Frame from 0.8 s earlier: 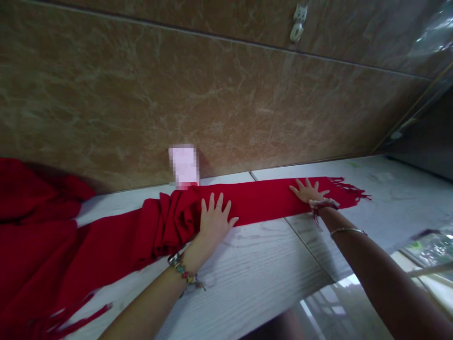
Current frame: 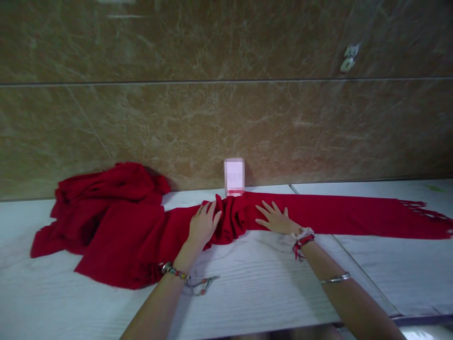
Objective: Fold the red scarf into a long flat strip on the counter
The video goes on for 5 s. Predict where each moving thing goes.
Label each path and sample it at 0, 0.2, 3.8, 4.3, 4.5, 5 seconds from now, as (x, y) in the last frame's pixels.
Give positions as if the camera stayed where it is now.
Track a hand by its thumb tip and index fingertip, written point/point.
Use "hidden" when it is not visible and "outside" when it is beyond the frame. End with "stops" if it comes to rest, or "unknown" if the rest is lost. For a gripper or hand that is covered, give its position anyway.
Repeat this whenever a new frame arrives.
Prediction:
long red fringed scarf: (237, 215) (238, 216) (259, 218) (279, 214) (280, 214) (296, 212)
left hand: (218, 212)/(215, 202) (220, 212)/(215, 202) (221, 221)/(215, 210) (208, 214)/(201, 205) (210, 218)/(201, 208) (203, 216)/(199, 202)

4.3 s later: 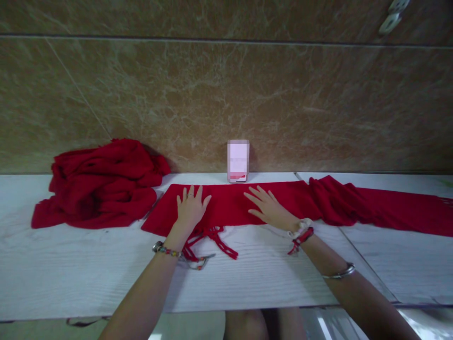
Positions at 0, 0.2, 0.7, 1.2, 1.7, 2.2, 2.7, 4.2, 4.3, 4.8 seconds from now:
long red fringed scarf: (283, 200) (284, 201) (300, 199) (303, 199) (305, 200) (306, 199) (298, 198) (291, 197) (287, 200) (286, 200)
left hand: (209, 197)/(201, 187) (210, 201)/(202, 191) (203, 198)/(199, 185) (223, 197)/(224, 184) (226, 207)/(222, 190) (196, 186)/(190, 174) (194, 190)/(185, 174) (221, 204)/(218, 184) (221, 205)/(217, 183) (225, 216)/(229, 195)
right hand: (250, 210)/(244, 195) (249, 214)/(243, 201) (271, 202)/(266, 192) (261, 208)/(260, 201) (262, 210)/(262, 197) (266, 208)/(267, 195) (266, 209)/(267, 195) (262, 208)/(258, 209) (276, 203)/(271, 204) (247, 217)/(239, 212)

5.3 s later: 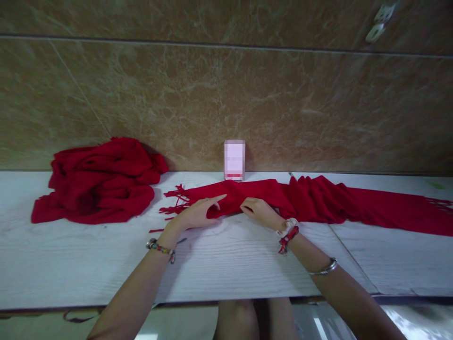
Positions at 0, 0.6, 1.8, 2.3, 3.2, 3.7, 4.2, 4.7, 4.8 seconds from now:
long red fringed scarf: (282, 198) (282, 198) (280, 197) (279, 197) (280, 196) (271, 197) stops
left hand: (217, 219)/(225, 194) (217, 207)/(223, 189) (212, 214)/(224, 194) (216, 207)/(220, 190) (218, 205)/(220, 193) (169, 186)/(169, 175) (188, 190)/(187, 184) (198, 189)/(202, 185) (198, 190)/(199, 184)
right hand: (242, 207)/(240, 212) (238, 209)/(235, 207) (240, 206)/(241, 209) (241, 205)/(236, 204) (234, 210)/(228, 213) (277, 189)/(268, 191) (243, 219)/(237, 223) (238, 206)/(236, 206) (238, 206)/(237, 206)

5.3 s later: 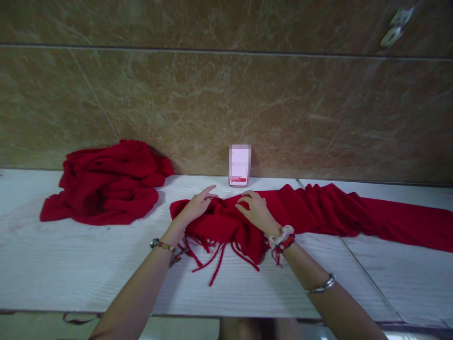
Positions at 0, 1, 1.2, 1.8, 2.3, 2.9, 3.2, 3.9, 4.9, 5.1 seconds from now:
long red fringed scarf: (280, 208) (269, 211) (260, 209) (259, 210) (260, 210) (264, 209) (266, 209) (266, 201) (259, 215) (259, 215)
left hand: (209, 199)/(216, 185) (174, 190)/(176, 184) (186, 197)/(190, 186) (209, 193)/(214, 186) (206, 192)/(211, 185) (208, 193)/(212, 186) (208, 193)/(212, 187) (164, 186)/(157, 172) (201, 199)/(204, 189) (203, 195)/(205, 188)
right hand: (237, 205)/(236, 205) (279, 208)/(279, 211) (263, 205)/(261, 206) (253, 216)/(253, 216) (249, 208)/(243, 203) (239, 207)/(231, 205) (237, 210)/(233, 207) (299, 180)/(293, 181) (261, 197)/(262, 192) (262, 201)/(261, 202)

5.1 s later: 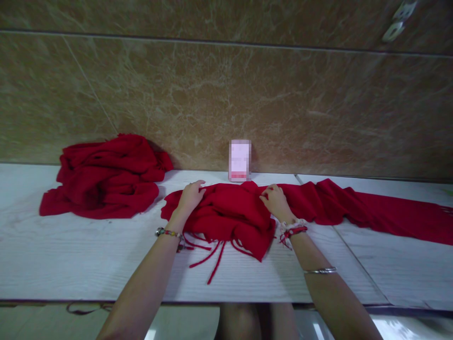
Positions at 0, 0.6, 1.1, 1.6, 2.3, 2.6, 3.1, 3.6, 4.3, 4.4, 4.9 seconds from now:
long red fringed scarf: (258, 210) (258, 209) (262, 199) (257, 208) (259, 199) (257, 206) (257, 207) (261, 199) (256, 213) (256, 213) (258, 207)
left hand: (203, 190)/(205, 183) (208, 188)/(211, 186) (182, 172)/(186, 175) (211, 185)/(210, 178) (176, 172)/(179, 168) (216, 185)/(218, 178) (225, 198)/(238, 189) (207, 178)/(214, 176) (223, 201)/(230, 190) (225, 200)/(231, 189) (216, 187)/(223, 180)
right hand: (262, 196)/(260, 197) (261, 194)/(259, 193) (290, 175)/(286, 178) (254, 193)/(256, 192) (280, 178)/(281, 185) (261, 191)/(265, 194) (259, 195)/(258, 191) (280, 176)/(278, 181) (253, 201)/(254, 198) (254, 197)/(254, 198) (268, 181)/(268, 184)

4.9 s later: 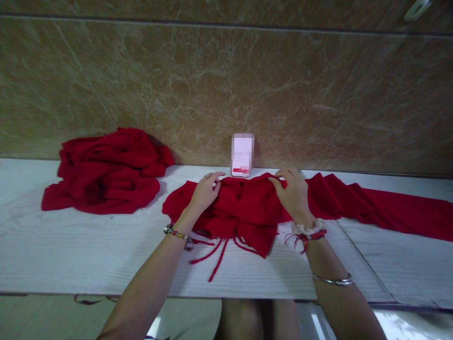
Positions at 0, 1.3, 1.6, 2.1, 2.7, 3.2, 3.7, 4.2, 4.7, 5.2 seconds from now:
left hand: (218, 183)/(225, 176) (203, 168)/(205, 172) (210, 177)/(209, 181) (207, 172)/(210, 169) (216, 175)/(218, 167) (216, 173)/(216, 172) (228, 197)/(231, 192) (210, 181)/(219, 176) (217, 177)/(224, 185) (229, 201)/(235, 180)
right hand: (273, 176)/(272, 179) (275, 178)/(274, 186) (256, 189)/(255, 188) (271, 176)/(269, 180) (256, 189)/(254, 183) (277, 176)/(275, 181) (265, 180)/(254, 180) (279, 175)/(277, 180) (266, 183)/(265, 180) (264, 182)/(262, 187)

